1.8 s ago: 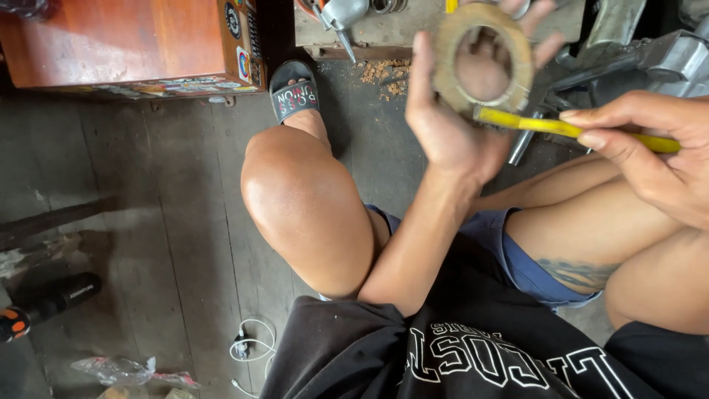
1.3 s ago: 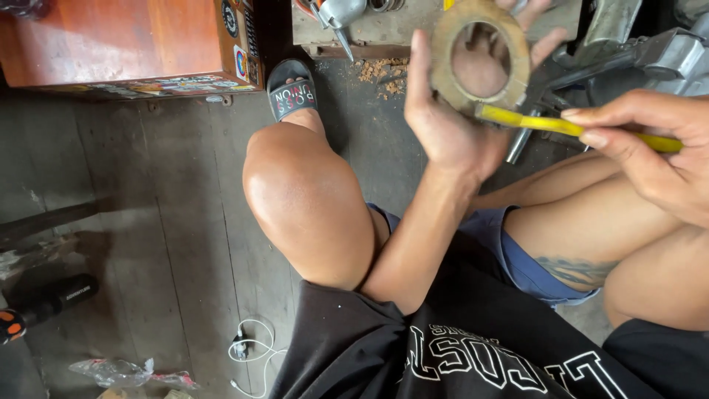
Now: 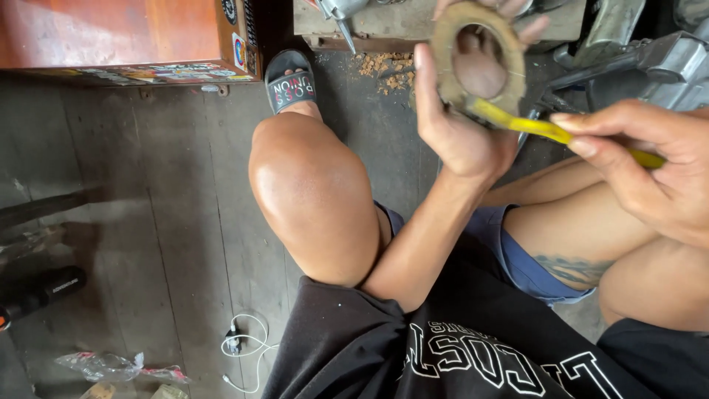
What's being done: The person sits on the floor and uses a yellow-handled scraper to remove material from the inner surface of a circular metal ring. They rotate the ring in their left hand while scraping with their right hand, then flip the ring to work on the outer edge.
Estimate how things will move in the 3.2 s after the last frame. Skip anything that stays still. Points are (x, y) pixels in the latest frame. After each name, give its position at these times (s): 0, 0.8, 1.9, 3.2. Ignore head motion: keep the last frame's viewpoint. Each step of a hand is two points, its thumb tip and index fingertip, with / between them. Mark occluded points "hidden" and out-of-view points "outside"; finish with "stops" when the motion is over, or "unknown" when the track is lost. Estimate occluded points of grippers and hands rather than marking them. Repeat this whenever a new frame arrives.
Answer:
round metal clutch plate ring: (479, 62) (495, 66) (508, 64) (530, 71)
yellow-handled wire brush: (565, 134) (585, 140) (594, 137) (605, 143)
left hand: (427, 49)/outside (432, 44)/outside (452, 31)/outside (478, 24)/(586, 3)
right hand: (577, 135)/(566, 118) (594, 143)/(582, 128) (605, 140)/(591, 126) (618, 141)/(600, 130)

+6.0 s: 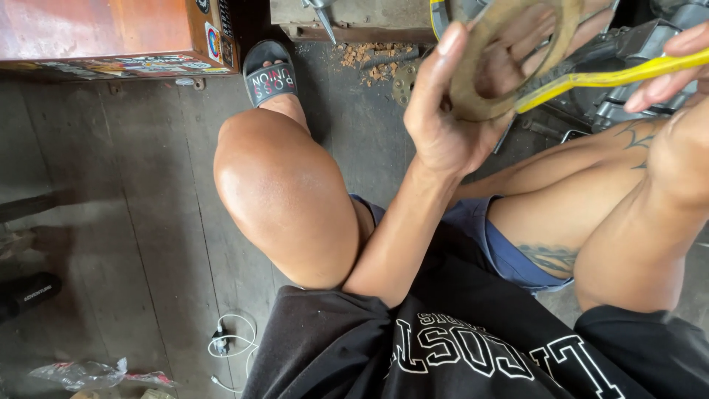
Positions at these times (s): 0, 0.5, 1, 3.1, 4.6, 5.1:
round metal clutch plate ring: (516, 51) (515, 53) (509, 48) (500, 53) (504, 48) (530, 58)
yellow-handled wire brush: (620, 76) (625, 73) (618, 65) (626, 49) (624, 37) (644, 32)
left hand: (456, 29)/outside (453, 32)/outside (432, 28)/outside (417, 38)/outside (420, 32)/outside (473, 19)/(504, 67)
right hand: outside/(670, 57) outside/(675, 50) outside/(654, 33) outside/(678, 52) outside/(674, 25) outside/(700, 33)

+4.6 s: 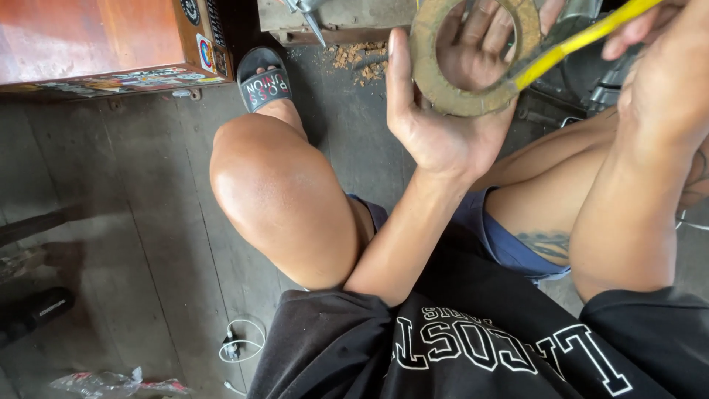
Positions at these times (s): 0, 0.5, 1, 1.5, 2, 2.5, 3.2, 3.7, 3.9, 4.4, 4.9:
round metal clutch plate ring: (475, 47) (496, 56) (493, 64) (500, 63) (482, 49) (497, 41) (481, 45) (479, 46) (486, 46) (495, 44) (492, 37)
yellow-handled wire brush: (604, 27) (623, 20) (622, 37) (596, 63) (584, 50) (587, 49) (593, 47) (596, 47) (596, 49) (585, 46) (580, 50)
left hand: (395, 35)/outside (438, 22)/(474, 65) (405, 24)/(514, 5) (452, 24)/(526, 15) (436, 16)/(501, 1) (454, 10)/outside (434, 8)/outside (431, 9)/outside (435, 12)/outside (437, 3)/outside (420, 4)/outside
right hand: outside/(652, 11) outside/(679, 17) outside/(657, 46) (705, 14)/(614, 39) outside/(598, 28) outside/(607, 22) outside/(626, 28) (699, 0)/(622, 23) (684, 6)/(631, 22) outside/(604, 19) outside/(611, 14)

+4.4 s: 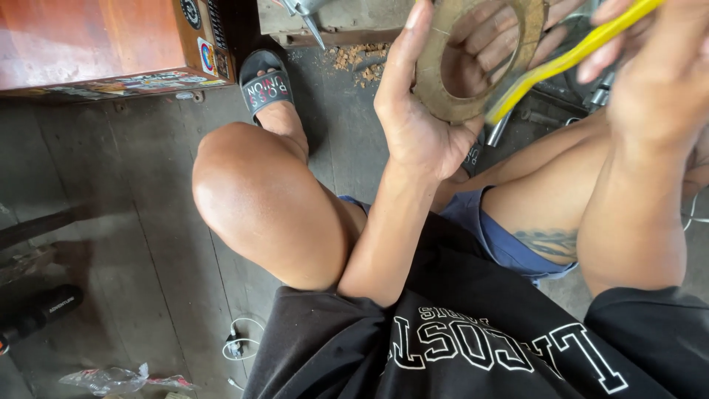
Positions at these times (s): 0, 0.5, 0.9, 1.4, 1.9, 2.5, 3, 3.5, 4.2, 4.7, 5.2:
round metal clutch plate ring: (480, 52) (476, 47) (439, 52) (440, 55) (444, 58) (509, 62) (504, 59) (473, 56) (495, 67) (469, 52) (445, 57)
yellow-handled wire brush: (583, 48) (576, 52) (577, 23) (564, 30) (572, 29) (623, 45) (602, 65) (602, 41) (600, 64) (582, 53) (559, 62)
left hand: (422, 11)/outside (404, 13)/outside (359, 61)/outside (362, 68)/(422, 5) (359, 67)/(437, 1) (441, 11)/(496, 60) (431, 17)/(529, 15) (390, 30)/(484, 13) (427, 23)/(519, 21) (377, 36)/(460, 26) (363, 60)/(429, 44)
right hand: outside/(603, 19) outside/(608, 15) outside/(635, 15) outside/(634, 5) outside outside/(680, 55) outside/(619, 35) outside/(643, 54) outside/(616, 63) outside/(615, 21) outside/(628, 7)

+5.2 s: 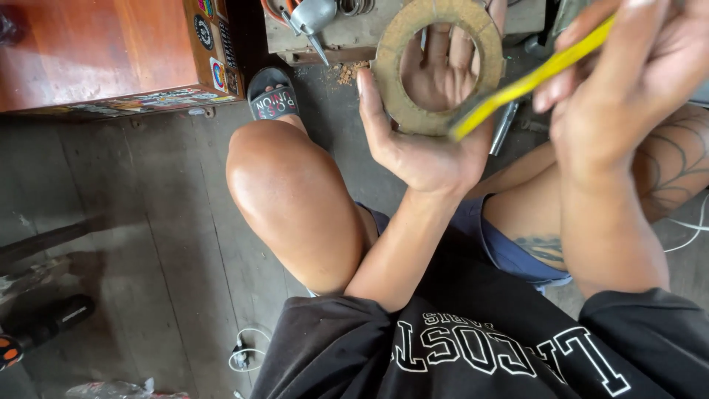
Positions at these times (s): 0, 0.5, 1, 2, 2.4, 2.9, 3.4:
round metal clutch plate ring: (439, 67) (435, 67) (438, 66) (442, 60) (444, 72) (470, 91) (483, 86)
yellow-handled wire brush: (548, 69) (551, 70) (562, 68) (501, 115) (489, 138) (513, 139) (543, 146)
left hand: (363, 72)/(423, 55) (356, 75)/(422, 35) (356, 74)/(419, 91) (376, 33)/(409, 4) (374, 36)/(416, 13) (399, 49)/(433, 42) (403, 42)/(463, 32)
right hand: outside/(610, 16) outside outside/(608, 16) (521, 133)/(491, 94) (510, 153)/(485, 124) (551, 166)/(516, 132) (577, 166)/(538, 138)

